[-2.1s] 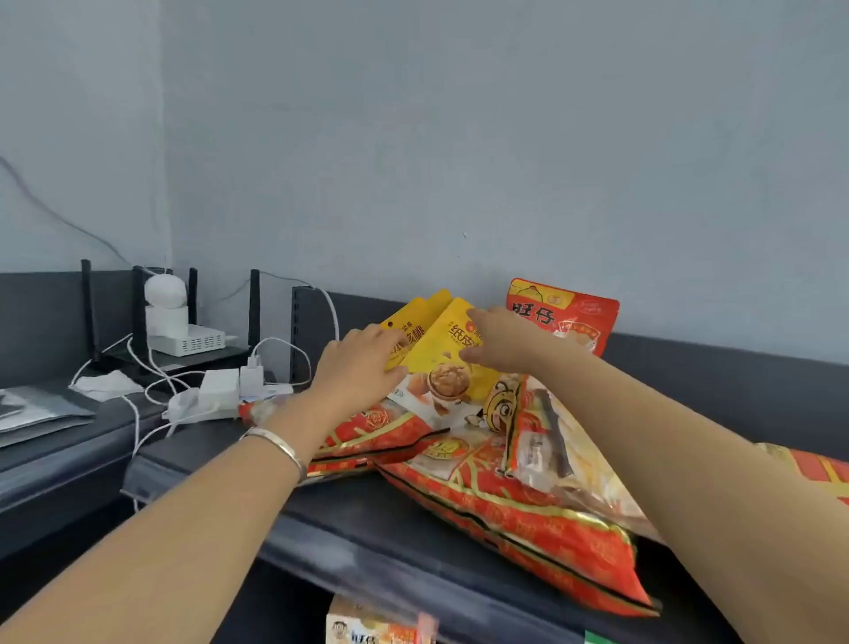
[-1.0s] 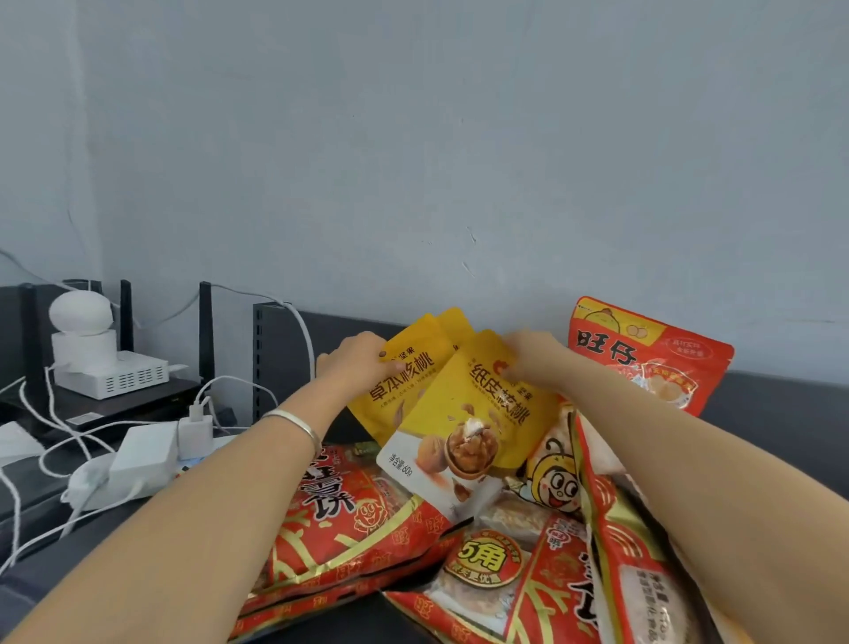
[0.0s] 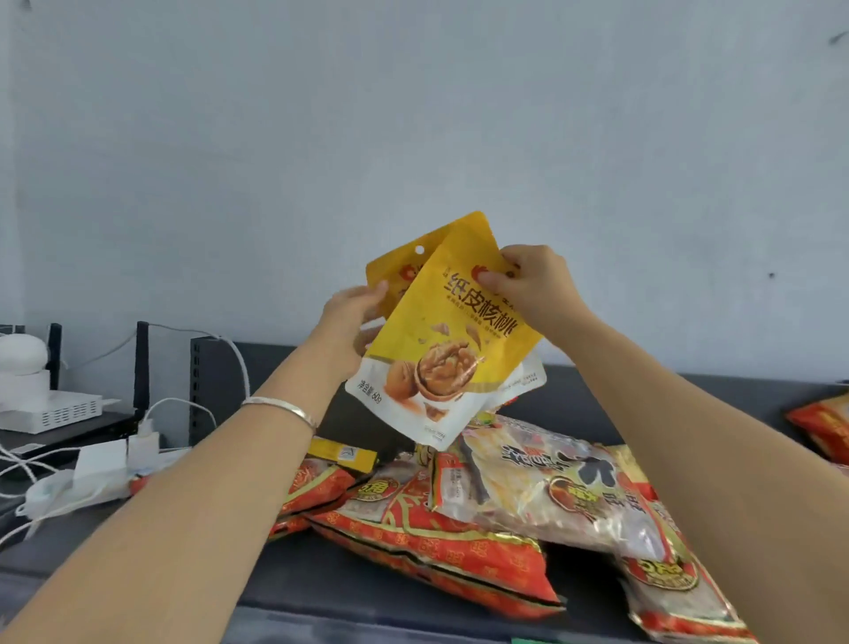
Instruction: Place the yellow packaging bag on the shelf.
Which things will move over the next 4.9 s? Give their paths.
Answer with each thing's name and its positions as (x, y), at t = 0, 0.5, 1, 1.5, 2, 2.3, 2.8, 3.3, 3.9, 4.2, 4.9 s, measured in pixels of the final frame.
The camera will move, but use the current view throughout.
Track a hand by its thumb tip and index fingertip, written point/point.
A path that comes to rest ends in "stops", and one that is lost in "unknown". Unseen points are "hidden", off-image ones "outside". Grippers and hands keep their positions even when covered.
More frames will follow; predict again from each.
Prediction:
yellow paper-shell walnut pouch: (440, 335) outside outside outside outside outside outside outside outside outside outside
yellow herbal walnut pouch: (418, 285) (818, 418) outside outside outside outside outside outside outside stops
left hand: (393, 286)/(389, 288) (767, 333)/(798, 343) outside outside outside outside outside outside outside outside outside
right hand: (475, 273)/(506, 289) outside outside outside outside outside outside outside outside outside outside

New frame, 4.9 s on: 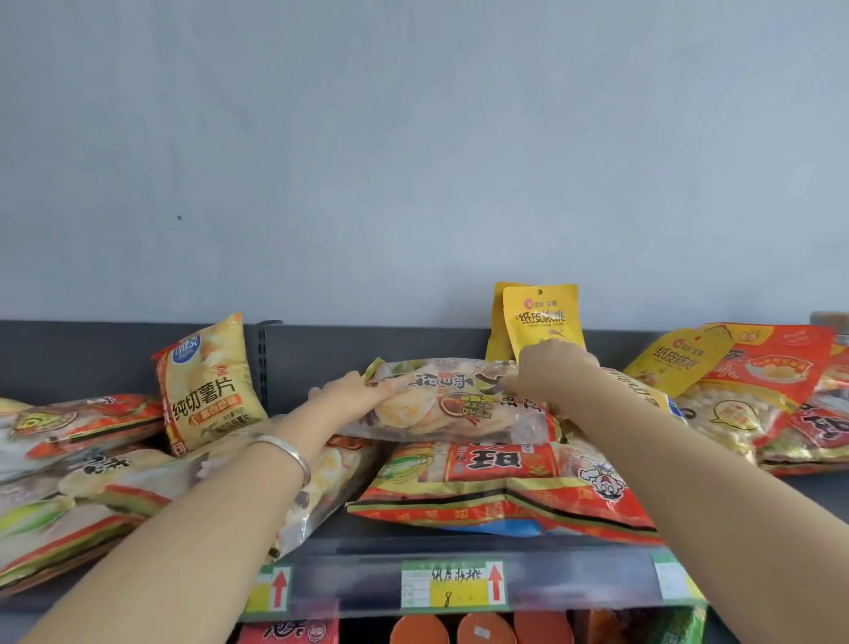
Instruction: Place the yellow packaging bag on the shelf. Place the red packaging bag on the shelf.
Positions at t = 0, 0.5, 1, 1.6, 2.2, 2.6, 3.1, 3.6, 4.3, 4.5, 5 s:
large clear rice cracker bag: (444, 401) (423, 366) (339, 319) (242, 432) (176, 428) (152, 431) (171, 426) stops
red Wangzai mini-bun pouch: hidden hidden (412, 413) (412, 413) (412, 413) (412, 413) (412, 413) (417, 402) (434, 362) (450, 313) (492, 273)
left hand: (409, 375)/(358, 377) (357, 361)/(348, 362) (307, 323)/(302, 336) (192, 449)/(115, 434) (129, 454)/(109, 426) (240, 410)/(240, 393) (408, 412)/(413, 384) (364, 398)/(388, 376) (413, 319)/(424, 320) (419, 302)/(389, 238) (489, 317)/(452, 289)
right hand: (500, 376)/(531, 375) (493, 352)/(500, 320) (446, 309)/(476, 299) (291, 431)/(338, 404) (204, 459)/(236, 440) (276, 416)/(292, 396) (472, 425)/(486, 419) (460, 411)/(462, 402) (419, 346)/(430, 331) (451, 302)/(464, 293) (489, 258)/(502, 260)

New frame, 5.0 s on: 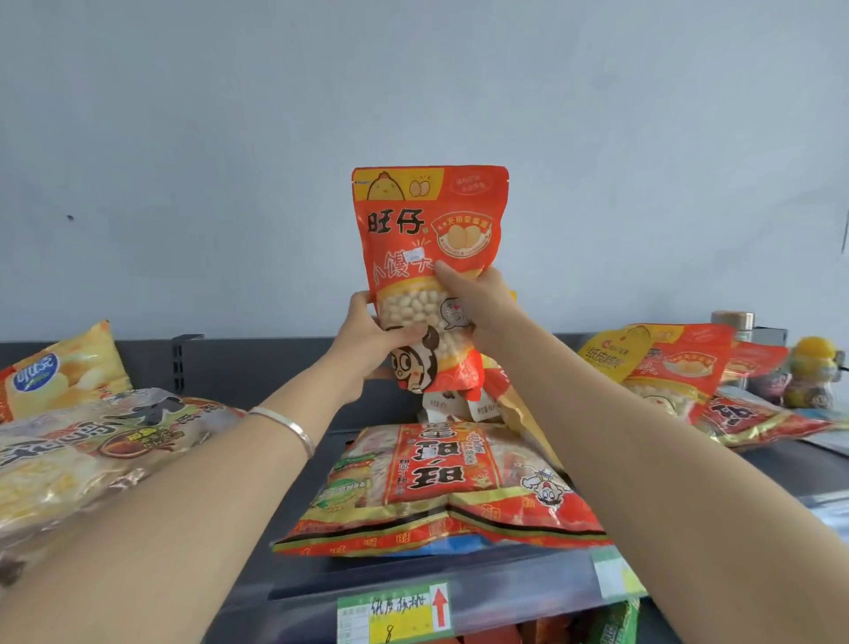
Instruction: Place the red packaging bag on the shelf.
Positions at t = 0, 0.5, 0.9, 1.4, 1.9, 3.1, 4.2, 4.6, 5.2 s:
yellow paper-shell walnut pouch: (491, 340) (495, 337) (474, 347) (429, 344) (445, 347) (452, 342) stops
yellow herbal walnut pouch: (442, 344) (442, 344) (443, 344) (404, 351) (405, 338) (396, 350) stops
red Wangzai mini-bun pouch: (428, 279) (566, 268) (545, 307) (499, 316) (508, 336) (523, 346) (497, 376) stops
yellow potato chip bag: (524, 418) (524, 418) (524, 418) (524, 418) (524, 418) (524, 418) (554, 439) (576, 394) (531, 331)
left hand: (428, 325)/(390, 296) (530, 306)/(512, 270) (497, 376)/(504, 337) (439, 382)/(452, 330) (426, 379)/(464, 352) (480, 386)/(486, 362) (518, 400)/(479, 400) (529, 366)/(502, 373) (511, 340)/(476, 321)
right hand: (427, 264)/(440, 266) (554, 281)/(573, 276) (552, 310)/(563, 305) (502, 328)/(511, 321) (510, 353)/(521, 347) (555, 357)/(554, 354) (550, 402)/(565, 412) (604, 362)/(600, 371) (527, 309)/(547, 304)

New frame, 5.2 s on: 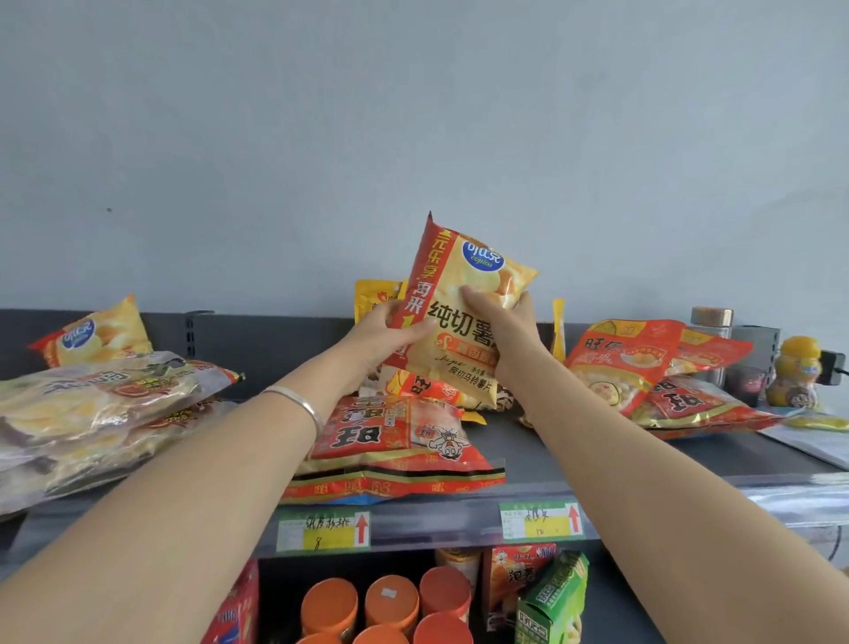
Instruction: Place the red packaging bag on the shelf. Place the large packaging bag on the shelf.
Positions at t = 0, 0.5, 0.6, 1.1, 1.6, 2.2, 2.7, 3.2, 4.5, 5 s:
yellow potato chip bag: (458, 312) (315, 273) (288, 264) (264, 353) (255, 353) stops
large red snow cracker bag: (391, 449) (391, 449) (391, 449) (391, 449) (391, 449) (391, 449) (371, 443) (296, 451) (297, 451) (249, 415)
left hand: (438, 318)/(419, 302) (283, 286)/(270, 265) (256, 273)/(235, 243) (237, 343)/(243, 308) (229, 338)/(234, 308) (334, 368)/(329, 346) (351, 409)/(312, 402) (304, 417)/(292, 404) (247, 533)/(153, 435) (192, 438)/(149, 452)
right hand: (456, 293)/(486, 290) (313, 255)/(349, 246) (282, 251)/(327, 234) (267, 326)/(301, 323) (276, 323)/(309, 320) (364, 358)/(377, 358) (410, 407)/(438, 403) (357, 425)/(376, 431) (292, 392)/(342, 384) (274, 351)/(307, 372)

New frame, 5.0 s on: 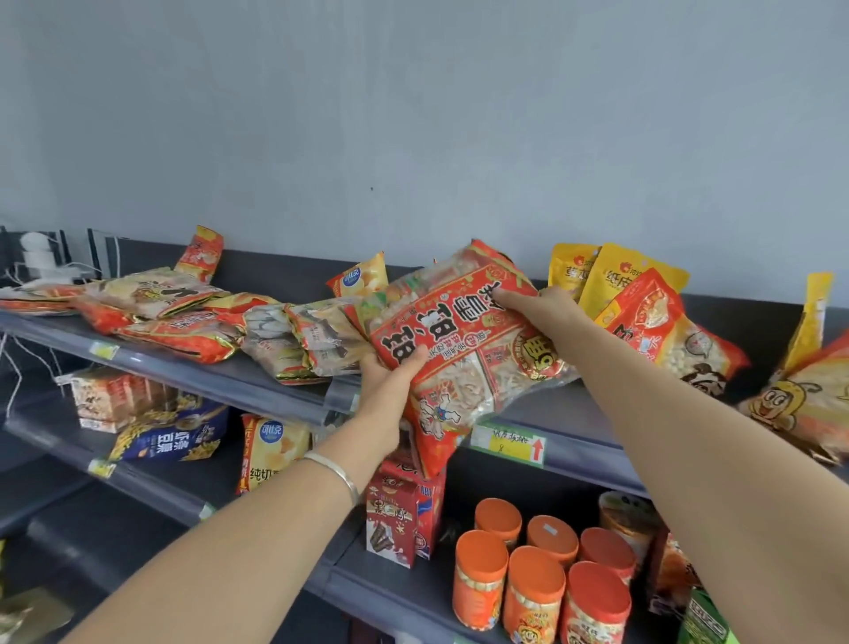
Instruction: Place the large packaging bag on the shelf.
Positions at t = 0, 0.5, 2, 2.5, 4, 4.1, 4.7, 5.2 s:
large red snow cracker bag: (458, 345) (228, 336) outside (7, 229) (142, 254) (143, 256) (115, 250) (115, 250)
left hand: (429, 346)/(402, 351) (155, 297)/(148, 301) outside outside (155, 255)/(161, 242) (158, 258)/(164, 245) (136, 271)/(149, 269) (122, 284)/(133, 285)
right hand: (486, 293)/(507, 315) (252, 295)/(274, 300) (66, 245)/(95, 256) (54, 237)/(68, 235) (186, 247)/(213, 245) (188, 251)/(216, 247) (140, 250)/(147, 247) (120, 289)/(118, 284)

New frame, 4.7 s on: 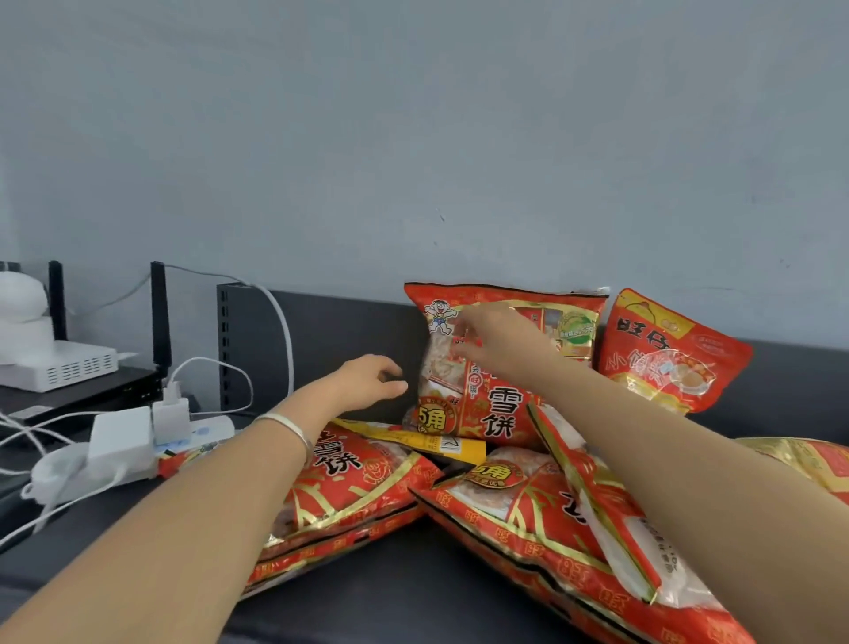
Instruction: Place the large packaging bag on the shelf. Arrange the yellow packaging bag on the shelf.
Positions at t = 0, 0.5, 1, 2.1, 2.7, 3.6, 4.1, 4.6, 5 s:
yellow paper-shell walnut pouch: (414, 440) (407, 436) (380, 355) (594, 316) (640, 326) outside outside outside outside
red Wangzai mini-bun pouch: (663, 361) (663, 361) (663, 361) (663, 361) (697, 366) outside outside outside outside
left hand: (405, 383)/(399, 367) (352, 413)/(355, 407) (347, 375)/(310, 349) (544, 306)/(561, 310) (588, 315)/(613, 317) (848, 369)/outside outside outside (729, 416)/(702, 411)
right hand: (457, 339)/(456, 328) (380, 435)/(390, 426) (396, 313)/(398, 336) (659, 305)/(665, 316) (661, 376)/(665, 383) unknown

